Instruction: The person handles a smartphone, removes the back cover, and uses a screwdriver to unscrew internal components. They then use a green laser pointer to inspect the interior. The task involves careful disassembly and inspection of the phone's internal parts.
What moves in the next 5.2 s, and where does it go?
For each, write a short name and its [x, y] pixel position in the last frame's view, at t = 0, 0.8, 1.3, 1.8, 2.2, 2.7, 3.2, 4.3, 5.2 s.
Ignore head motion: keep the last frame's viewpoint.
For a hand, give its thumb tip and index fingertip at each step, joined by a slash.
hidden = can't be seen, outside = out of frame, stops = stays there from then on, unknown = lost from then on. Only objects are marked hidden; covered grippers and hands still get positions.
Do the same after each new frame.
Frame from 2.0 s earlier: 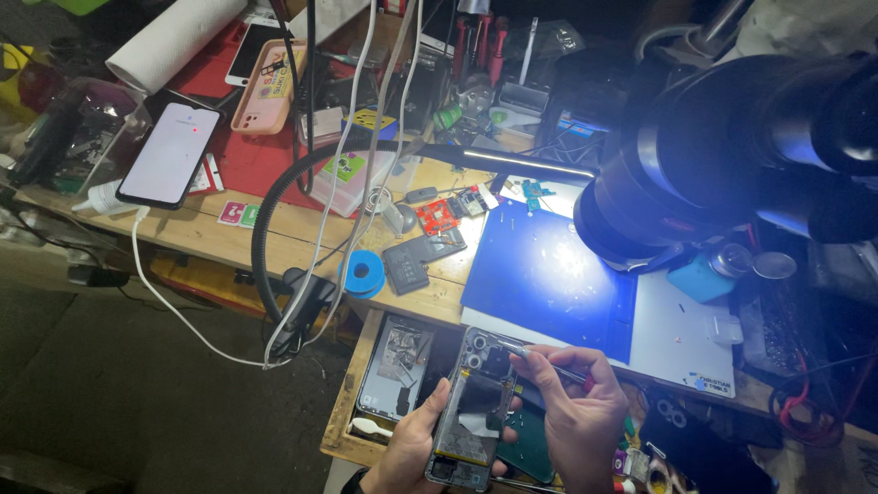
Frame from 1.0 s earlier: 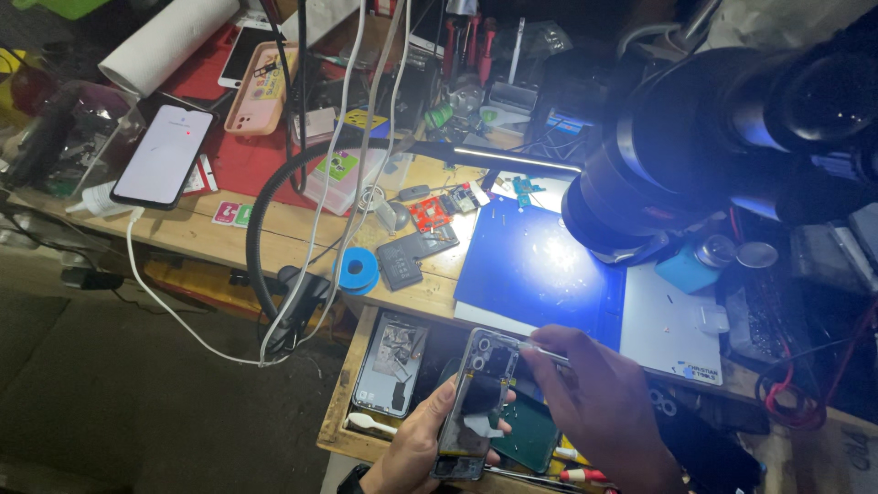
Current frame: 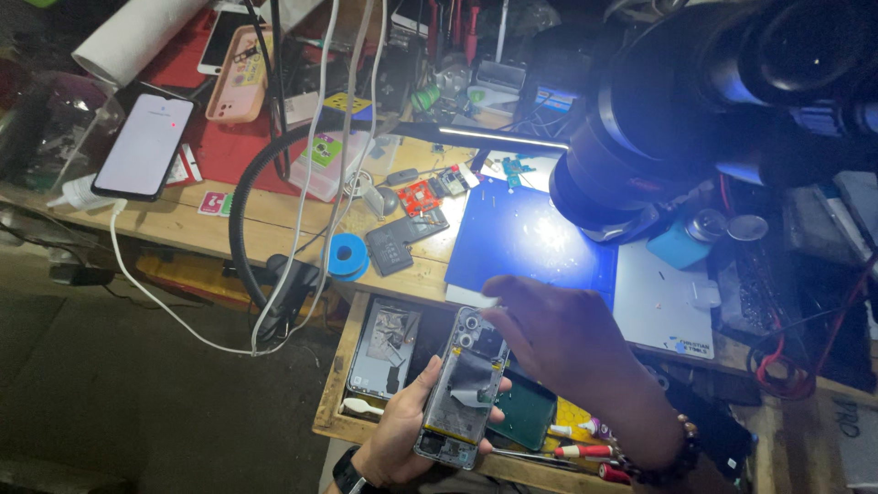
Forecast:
smartphone with exposed internals: [464, 388] [467, 387] [466, 387] [450, 375] [448, 372] [448, 372] [452, 373] [459, 376] [460, 376]
silver screwdriver with red cap: [512, 308] [513, 307] [513, 309] [567, 358] [563, 430] [571, 424] [550, 378] [508, 355] [485, 358]
left hand: [432, 355]/[490, 361] [434, 354]/[491, 355] [434, 355]/[491, 358] [413, 352]/[470, 344] [406, 355]/[468, 346] [406, 351]/[469, 350] [412, 352]/[473, 352] [424, 352]/[482, 357] [429, 356]/[478, 358]
right hand: [485, 315]/[489, 287] [494, 317]/[502, 290] [494, 323]/[499, 285] [562, 366]/[571, 352] [554, 436]/[565, 427] [564, 427]/[573, 422] [550, 373]/[557, 373] [510, 350]/[514, 350] [488, 387]/[497, 373]

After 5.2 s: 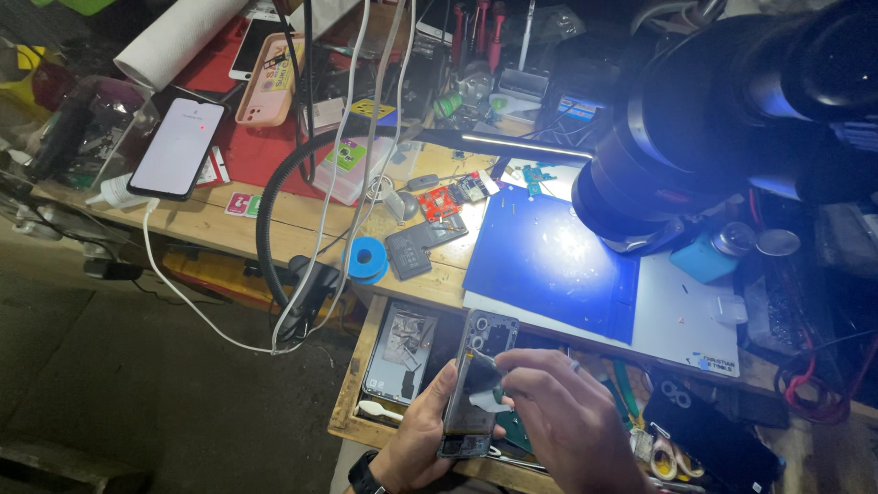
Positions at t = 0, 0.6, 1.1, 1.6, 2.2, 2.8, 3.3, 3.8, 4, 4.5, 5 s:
smartphone with exposed internals: [476, 384] [478, 389] [468, 396] [455, 393] [474, 394] [467, 389] [468, 387] [468, 388] [467, 387] [463, 387] [453, 385]
silver screwdriver with red cap: [502, 368] [526, 373] hidden hidden [521, 392] [612, 405] [605, 423] [637, 301] [637, 296] [642, 308] [638, 304]
left hand: [446, 363]/[494, 367] [448, 367]/[494, 371] [435, 371]/[470, 360] [427, 369]/[462, 361] [441, 369]/[476, 363] [430, 362]/[476, 348] [432, 360]/[488, 359] [433, 360]/[486, 357] [431, 360]/[482, 354] [430, 360]/[478, 354] [418, 360]/[464, 349]
right hand: [505, 397]/[515, 383] [506, 377]/[517, 350] [507, 395]/[512, 376] [506, 395]/[524, 374] [508, 397]/[522, 363] [614, 413]/[617, 401] [609, 431]/[618, 428] [641, 311]/[651, 309] [638, 307]/[651, 300] [641, 327]/[661, 316] [811, 372]/[844, 372]

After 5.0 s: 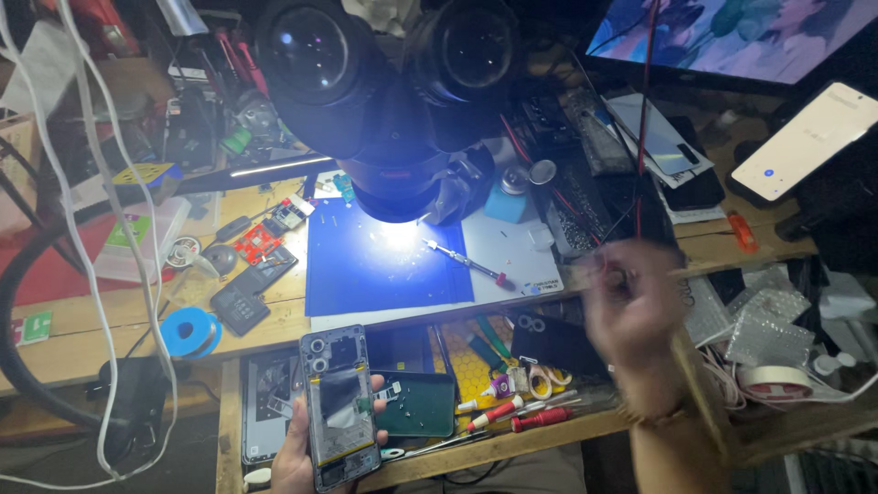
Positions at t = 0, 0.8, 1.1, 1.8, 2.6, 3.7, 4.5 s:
black rod-tipped tool with green light: hidden hidden [839, 234] [468, 445] [430, 449] [410, 461] [409, 462]
left hand: [292, 401]/[342, 367] [288, 388]/[340, 358] [291, 390]/[341, 359] [294, 390]/[346, 359] [314, 383]/[373, 366] [308, 395]/[363, 368] [312, 395]/[363, 369]
right hand: [587, 263]/[606, 253] [816, 181]/[873, 173] [795, 221]/[849, 212] [468, 480]/[450, 412] [433, 446]/[413, 432] [408, 453]/[392, 441] [410, 457]/[396, 443]

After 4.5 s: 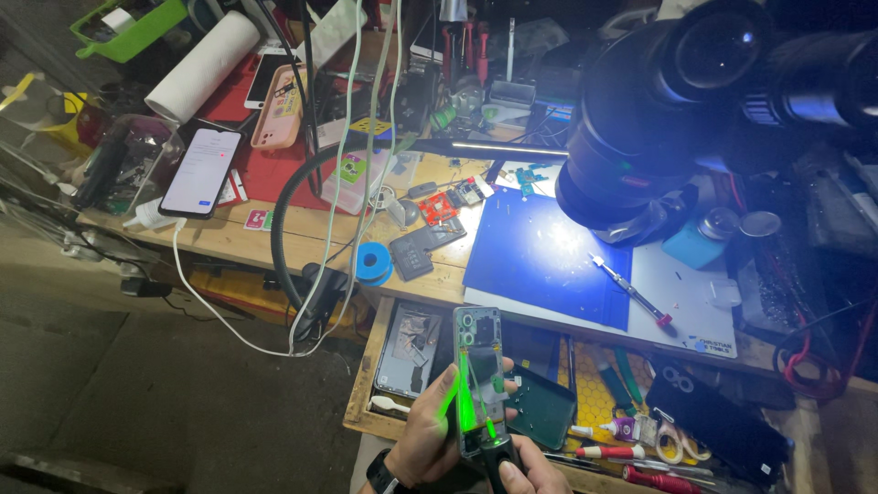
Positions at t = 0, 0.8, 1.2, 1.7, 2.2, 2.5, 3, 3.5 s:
smartphone with exposed internals: [480, 381] [477, 381] [477, 379] [477, 381] [476, 383] [476, 427] outside outside
black rod-tipped tool with green light: [499, 461] [497, 465] [497, 464] [498, 463] [519, 453] [600, 464] outside outside
left hand: [451, 361]/[497, 357] [448, 358]/[492, 350] [448, 358]/[491, 349] [448, 361]/[489, 350] [449, 360]/[491, 351] [462, 383]/[511, 396] [465, 455]/[500, 490] [464, 460]/outside
right hand: [503, 456]/[491, 437] [504, 466]/[492, 439] [506, 467]/[494, 444] [504, 462]/[493, 440] [525, 456]/[508, 427] [608, 475]/[588, 436] outside outside

